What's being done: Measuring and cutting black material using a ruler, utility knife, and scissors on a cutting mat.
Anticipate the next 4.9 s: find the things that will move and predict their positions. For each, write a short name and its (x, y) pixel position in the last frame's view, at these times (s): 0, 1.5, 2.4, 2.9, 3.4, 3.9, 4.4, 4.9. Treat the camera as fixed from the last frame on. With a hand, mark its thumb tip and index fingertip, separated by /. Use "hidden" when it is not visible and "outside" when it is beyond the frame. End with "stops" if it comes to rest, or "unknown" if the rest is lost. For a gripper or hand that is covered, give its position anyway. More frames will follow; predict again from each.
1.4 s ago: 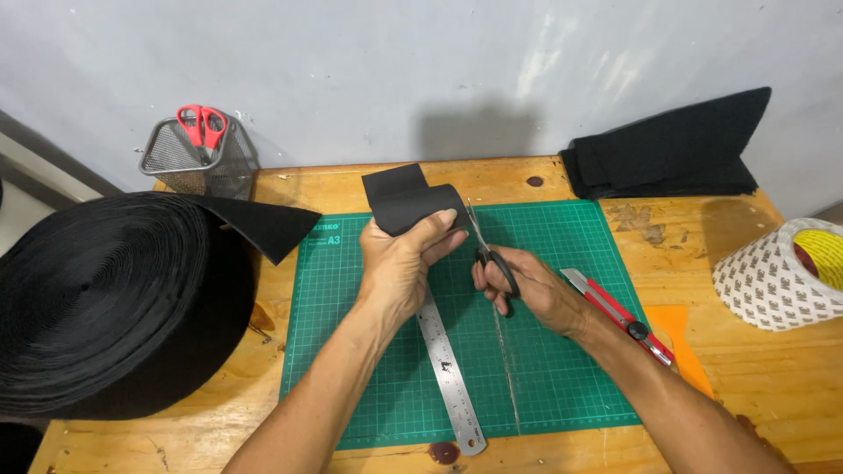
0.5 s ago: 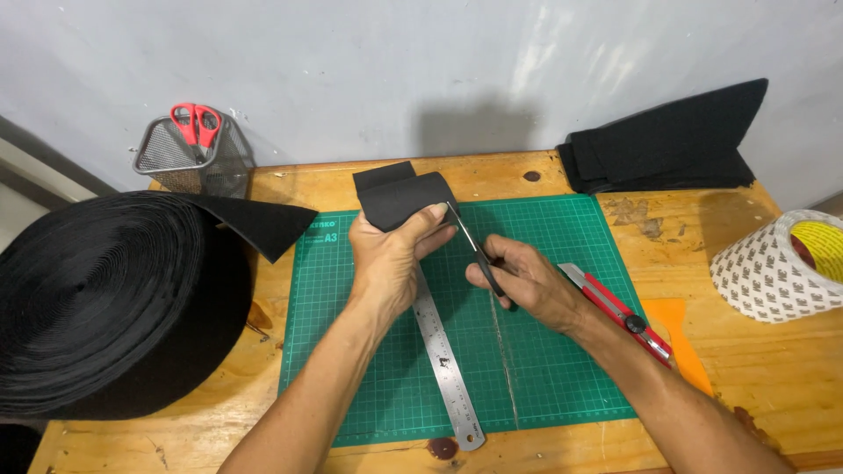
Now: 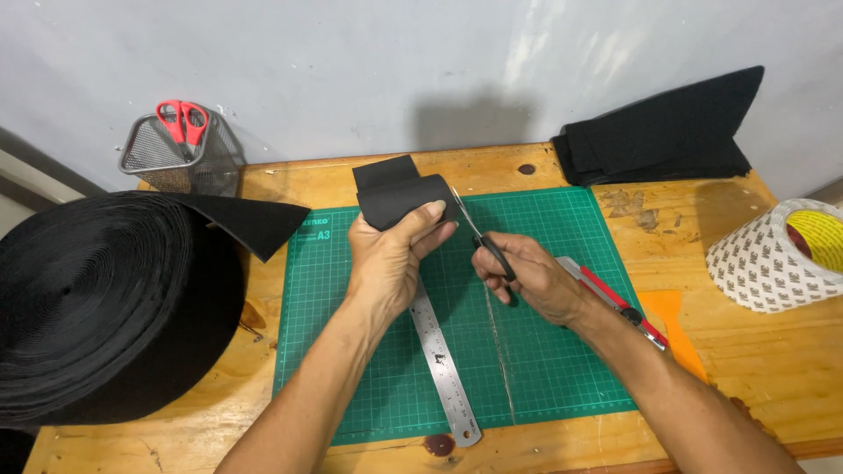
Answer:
black-handled scissors: (481, 238) (480, 244) (480, 247) (479, 248) stops
left hand: (446, 205)/(418, 192) (450, 211)/(427, 199) (453, 217)/(426, 199) (452, 215)/(424, 199) (459, 215)/(430, 203) (458, 217)/(432, 202) stops
right hand: (478, 252)/(480, 273) (472, 263)/(483, 284) (475, 259)/(489, 287) (473, 259)/(489, 289) (466, 266)/(488, 294) stops

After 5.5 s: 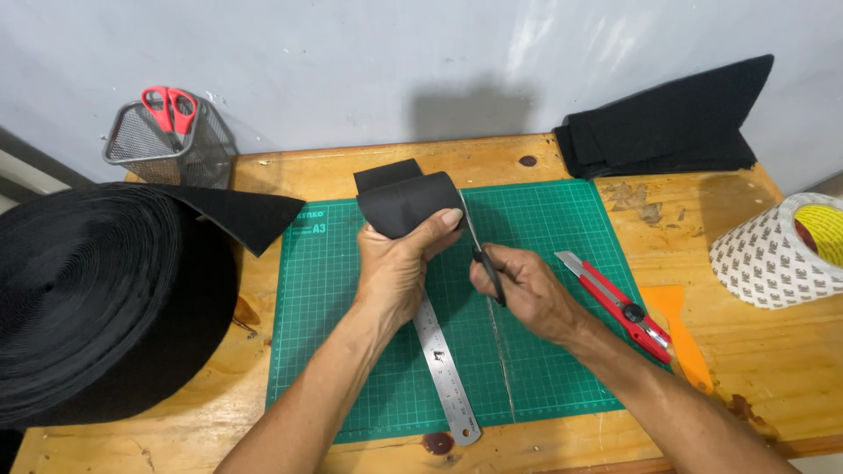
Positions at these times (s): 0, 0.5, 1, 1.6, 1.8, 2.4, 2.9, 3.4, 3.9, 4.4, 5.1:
black fabric strip: (406, 199) (406, 199) (408, 201) (408, 199) (410, 193) (414, 187) (419, 195) (443, 204) (437, 201) (438, 194) (394, 184)
black-handled scissors: (479, 250) (478, 247) (477, 245) (498, 230) (498, 233) (479, 234) (474, 263) (497, 280) (497, 280) (497, 280) (489, 291)
thin black fabric sliver: hidden hidden hidden hidden hidden hidden hidden hidden hidden (758, 300) (744, 312)
left hand: (462, 213)/(435, 195) (463, 217)/(439, 199) (465, 223)/(443, 203) (452, 206)/(440, 199) (436, 198)/(432, 195) (431, 218)/(441, 199) (438, 216)/(442, 228) (478, 240)/(479, 249) (455, 243)/(455, 230) (439, 210)/(411, 183) (438, 193)/(404, 179)
right hand: (467, 261)/(481, 291) (464, 263)/(478, 293) (463, 265)/(480, 294) (490, 241)/(486, 278) (490, 243)/(491, 279) (485, 272)/(511, 259) (491, 302)/(511, 260) (478, 257)/(475, 241) (630, 284)/(643, 315) (728, 307)/(749, 289) (513, 315)/(523, 290)

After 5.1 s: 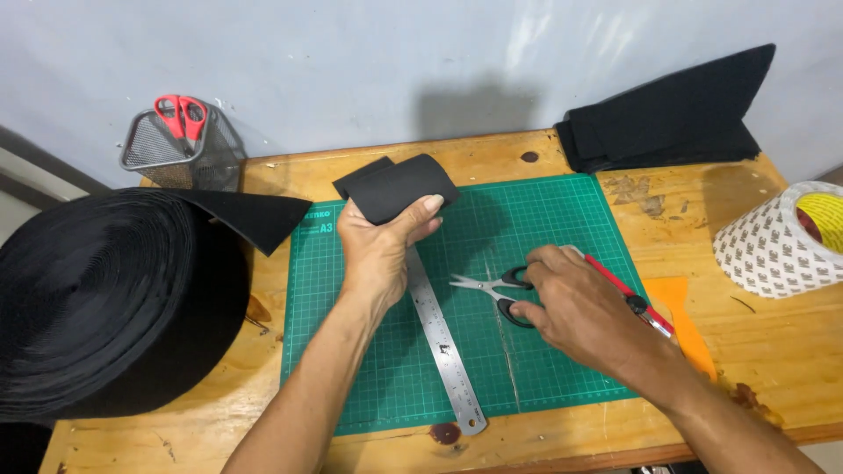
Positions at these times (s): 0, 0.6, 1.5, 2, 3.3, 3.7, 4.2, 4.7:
black fabric strip: (396, 186) (390, 153) (407, 178) stops
black-handled scissors: (491, 287) (508, 202) (485, 231) (500, 225) (493, 232) (483, 237) (494, 228) (486, 230)
left hand: (439, 193)/(406, 180) (438, 160)/(411, 143) (450, 190)/(429, 168) (441, 177)/(434, 166) (488, 194)/(483, 185) (476, 184)/(471, 201) (481, 191)/(484, 185) (482, 189)/(475, 194)
right hand: (516, 310)/(526, 286) (492, 215)/(507, 238) (482, 241)/(478, 270) (509, 237)/(490, 269) (546, 238)/(486, 300) (536, 242)/(474, 311) (547, 234)/(482, 298) (537, 236)/(477, 302)

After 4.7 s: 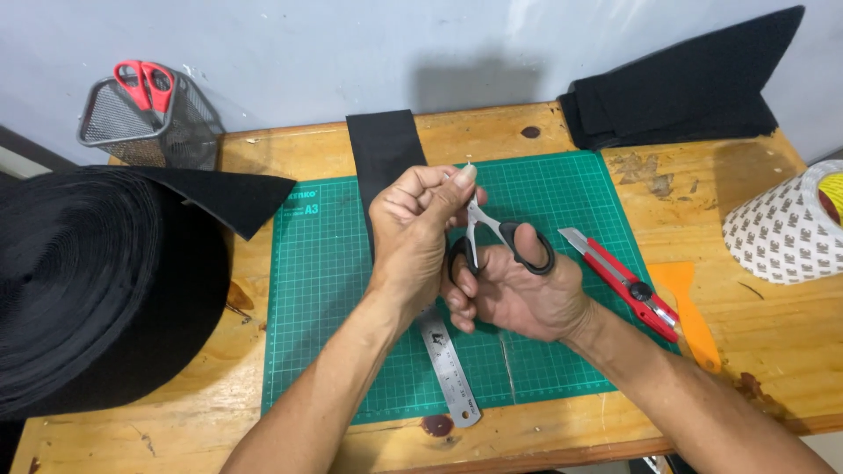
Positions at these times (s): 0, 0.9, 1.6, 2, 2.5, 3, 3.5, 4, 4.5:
black-handled scissors: (477, 219) (490, 212) (484, 217) (479, 213) (458, 231) (474, 212) (465, 220) (465, 223) (480, 239)
left hand: (474, 170)/(467, 176) (438, 156)/(412, 151) (466, 176)/(451, 154) (457, 167)/(449, 154) (424, 154)/(413, 143) (441, 163)/(442, 142) (448, 186)/(447, 173) (456, 190)/(452, 188) (438, 185)/(447, 164)
right hand: (535, 223)/(468, 294) (552, 217)/(475, 287) (546, 223)/(473, 295) (534, 216)/(465, 293) (441, 288)/(473, 256) (474, 251)/(518, 216) (471, 263)/(511, 223) (471, 266)/(515, 226) (484, 261)/(498, 278)

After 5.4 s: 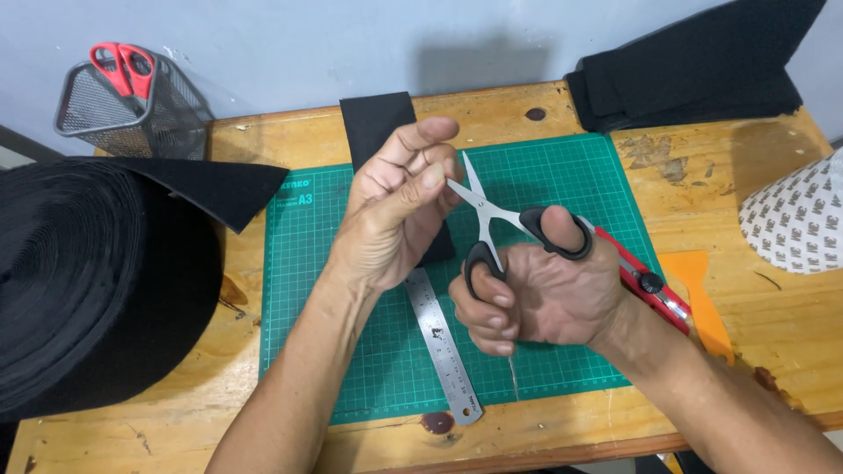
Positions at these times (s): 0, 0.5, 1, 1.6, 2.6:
black-handled scissors: (487, 212) (489, 219) (470, 221) (467, 223) (483, 228)
left hand: (440, 174)/(451, 128) (489, 205)/(472, 144) (459, 157)/(454, 177) (457, 179)/(444, 168) (370, 121)/(388, 119)
right hand: (557, 209)/(516, 301) (558, 214)/(512, 303) (528, 215)/(497, 305) (522, 217)/(495, 308) (487, 252)/(489, 276)

